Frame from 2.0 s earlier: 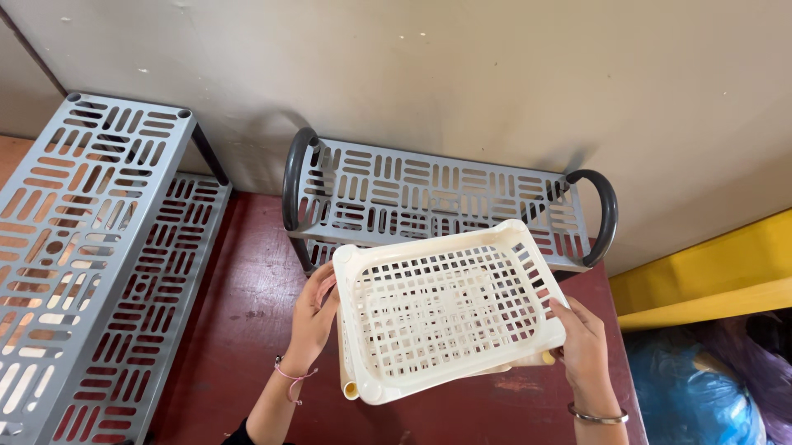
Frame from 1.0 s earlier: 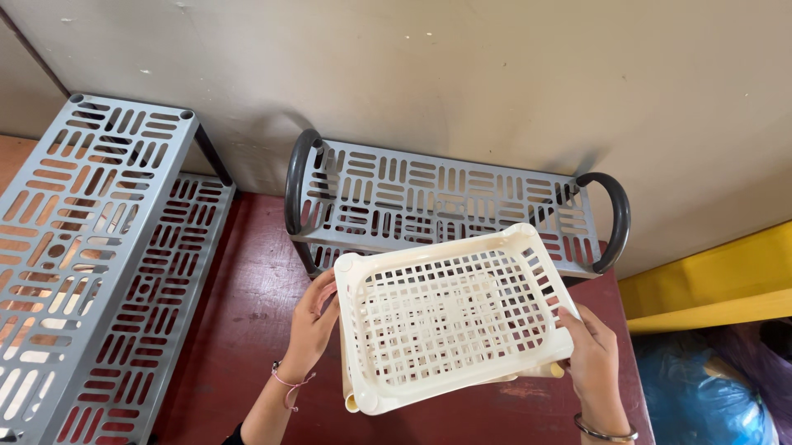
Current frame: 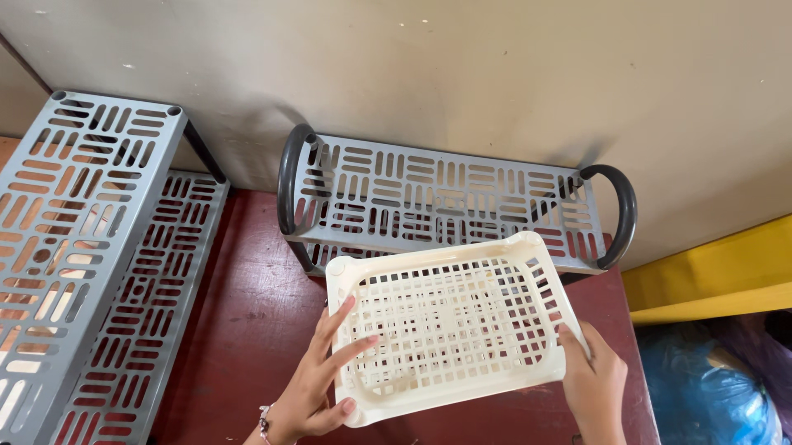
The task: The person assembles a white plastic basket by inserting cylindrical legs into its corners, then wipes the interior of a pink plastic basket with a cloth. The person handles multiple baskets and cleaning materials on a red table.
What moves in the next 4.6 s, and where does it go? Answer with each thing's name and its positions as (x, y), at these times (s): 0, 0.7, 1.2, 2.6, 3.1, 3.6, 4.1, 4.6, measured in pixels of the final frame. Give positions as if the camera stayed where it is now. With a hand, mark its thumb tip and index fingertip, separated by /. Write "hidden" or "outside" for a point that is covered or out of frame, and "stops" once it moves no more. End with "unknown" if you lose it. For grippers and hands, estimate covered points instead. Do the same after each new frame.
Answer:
white plastic tiered basket: (448, 326) (448, 329) (445, 326) (451, 327) (449, 329) (445, 336) (513, 336) (524, 336)
left hand: (355, 398)/(374, 341) (355, 402)/(388, 370) (349, 403)/(388, 369) (348, 403)/(386, 368) (351, 405)/(389, 369) (339, 412)/(343, 347) (467, 427)/(458, 362) (477, 435)/(467, 354)
right hand: (566, 330)/(566, 324) (564, 337)/(564, 328) (561, 336)/(559, 329) (661, 313)/(671, 271) (605, 293)/(628, 258) (555, 303)/(593, 265) (526, 413)/(544, 315) (418, 427)/(456, 329)

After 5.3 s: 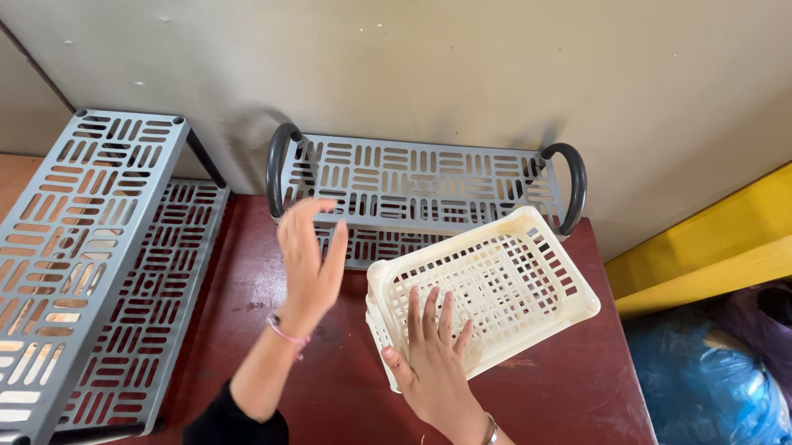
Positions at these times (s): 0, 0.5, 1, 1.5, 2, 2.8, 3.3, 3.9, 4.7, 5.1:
white plastic tiered basket: (483, 297) (485, 296) (487, 290) (478, 294) (479, 296) (488, 302) (472, 303) (467, 345) outside outside
left hand: (337, 233)/(328, 212) (421, 236)/(426, 197) (423, 237)/(424, 200) (415, 239)/(417, 205) (413, 249)/(414, 233) (423, 330)/(375, 278) (390, 320)/(368, 249) (392, 376)/(366, 288) outside/(553, 387) (643, 407)/(634, 339)
right hand: (387, 347)/(420, 291) (392, 343)/(424, 291) (387, 343)/(422, 285) (372, 317)/(422, 273) (364, 336)/(428, 282) (527, 259)/(587, 238) (552, 296)/(572, 261) (575, 348)/(590, 319) outside outside

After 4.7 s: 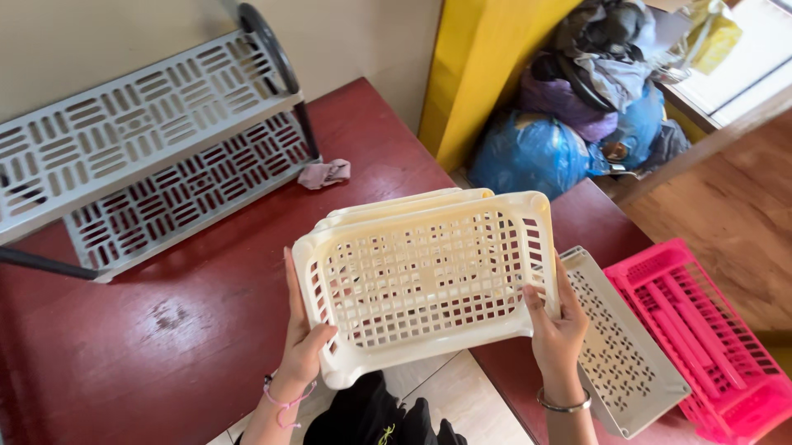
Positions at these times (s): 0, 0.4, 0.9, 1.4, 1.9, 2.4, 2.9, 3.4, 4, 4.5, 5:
white plastic tiered basket: (423, 282) (453, 228) (426, 178) (374, 131) (348, 91) (343, 76) (319, 96) stops
pink slatted rack tray with tube legs: (699, 336) (699, 336) (699, 336) (699, 336) (699, 336) (699, 336) (699, 336) (699, 336) (699, 336) (699, 336) (718, 307)
mauve cleaning cloth: (324, 173) (324, 173) (324, 173) (324, 173) (297, 171) (273, 170) (289, 156) stops
left hand: (333, 330)/(288, 249) (370, 215)/(350, 165) (340, 186)/(335, 161) (291, 102)/(301, 77) (313, 166)/(299, 134) (277, 206)/(269, 185) (398, 270)/(398, 258) (464, 283)/(479, 259) (505, 285)/(516, 261) (556, 236)/(533, 212) (564, 243)/(551, 234)
right hand: (526, 288)/(551, 255) (564, 243)/(566, 225) (519, 201)/(524, 180) (428, 176)/(464, 151) (385, 133)/(423, 114) (366, 121)/(402, 102) (408, 226)/(445, 204) (515, 324)/(555, 316) (570, 386)/(617, 382) (651, 407)/(661, 424) (654, 411)/(639, 408)

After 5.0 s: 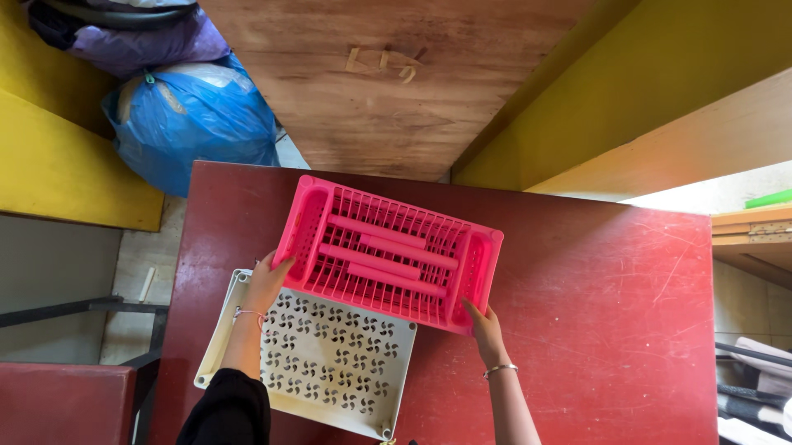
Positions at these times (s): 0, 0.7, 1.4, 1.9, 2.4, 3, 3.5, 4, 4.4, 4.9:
pink slatted rack tray with tube legs: (389, 255) (397, 239) (263, 342) outside outside outside (239, 332) (224, 337) (202, 353) (181, 326)
left hand: (291, 258)/(285, 248) (284, 258)/(285, 240) outside/(162, 424) outside outside outside outside outside outside outside
right hand: (466, 299)/(464, 296) (499, 285)/(499, 270) (392, 327)/(383, 304) (267, 387)/(250, 375) (189, 435)/(169, 413) (214, 381)/(189, 366) (270, 286)/(254, 264) (253, 288)/(242, 255) (142, 382)/(98, 361) (105, 441)/(87, 439)

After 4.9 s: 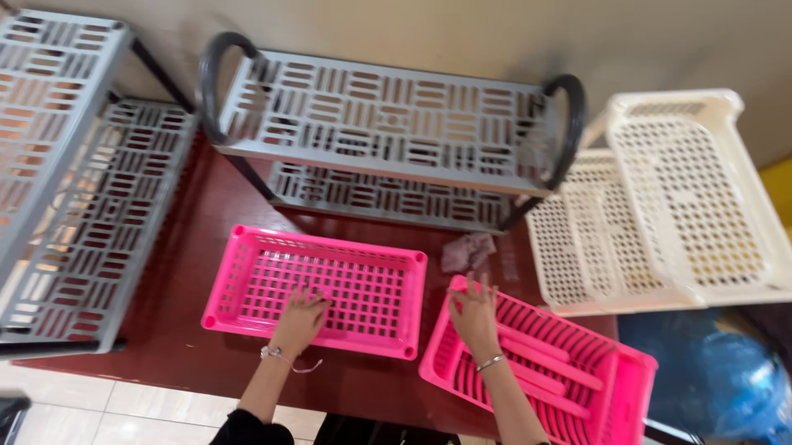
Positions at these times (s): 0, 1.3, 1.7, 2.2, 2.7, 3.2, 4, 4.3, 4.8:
pink grid basket: (319, 292) (338, 305) (334, 302) (335, 302) (334, 301) (334, 296) (330, 300) (330, 296) (324, 291)
mauve cleaning cloth: (468, 252) (253, 257) (250, 262) (277, 265) (227, 271) (233, 258) (315, 272) (343, 283) (282, 265)
left hand: (324, 314)/(328, 301) (251, 293)/(248, 269) (249, 290)/(247, 266) (250, 287)/(247, 264) (246, 291)/(246, 265) (246, 291)/(248, 264) (243, 290)/(244, 263) (243, 282)/(239, 256) (331, 310)/(338, 295)
right hand: (452, 300)/(454, 284) (272, 317)/(267, 298) (278, 302)/(276, 279) (314, 299)/(312, 287) (267, 302)/(262, 284) (290, 285)/(280, 266) (369, 301)/(349, 272) (392, 296)/(405, 275) (343, 301)/(361, 275)

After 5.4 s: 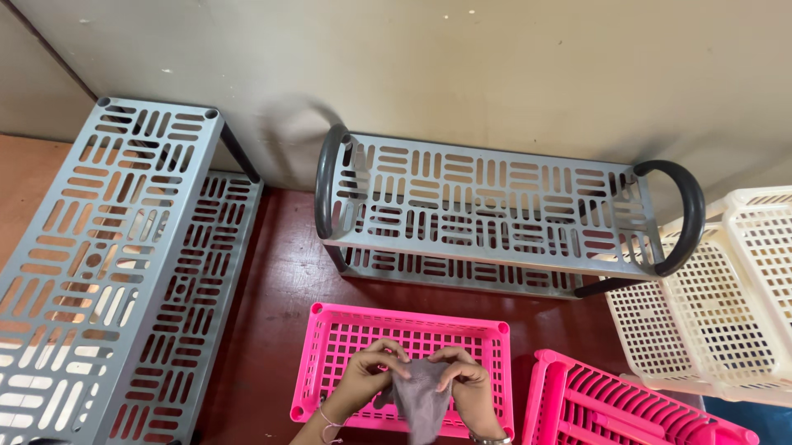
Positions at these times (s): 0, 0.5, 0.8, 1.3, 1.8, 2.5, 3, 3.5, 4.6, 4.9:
mauve cleaning cloth: (420, 393) (416, 381) (469, 345) (397, 356) (445, 355) (453, 380) (463, 376) (465, 362) (440, 371) (452, 366)
left hand: (397, 375)/(404, 368) (390, 371)/(393, 357) (367, 359)/(371, 339) (378, 404)/(368, 343) stops
right hand: (441, 383)/(441, 387) (440, 383)/(436, 357) (461, 362)/(470, 341) (403, 372)/(383, 345) (438, 373)/(431, 345) (443, 390)/(448, 365) (460, 389)/(455, 368) (462, 378)/(463, 358) (441, 387)/(431, 361) (444, 381)/(437, 353)

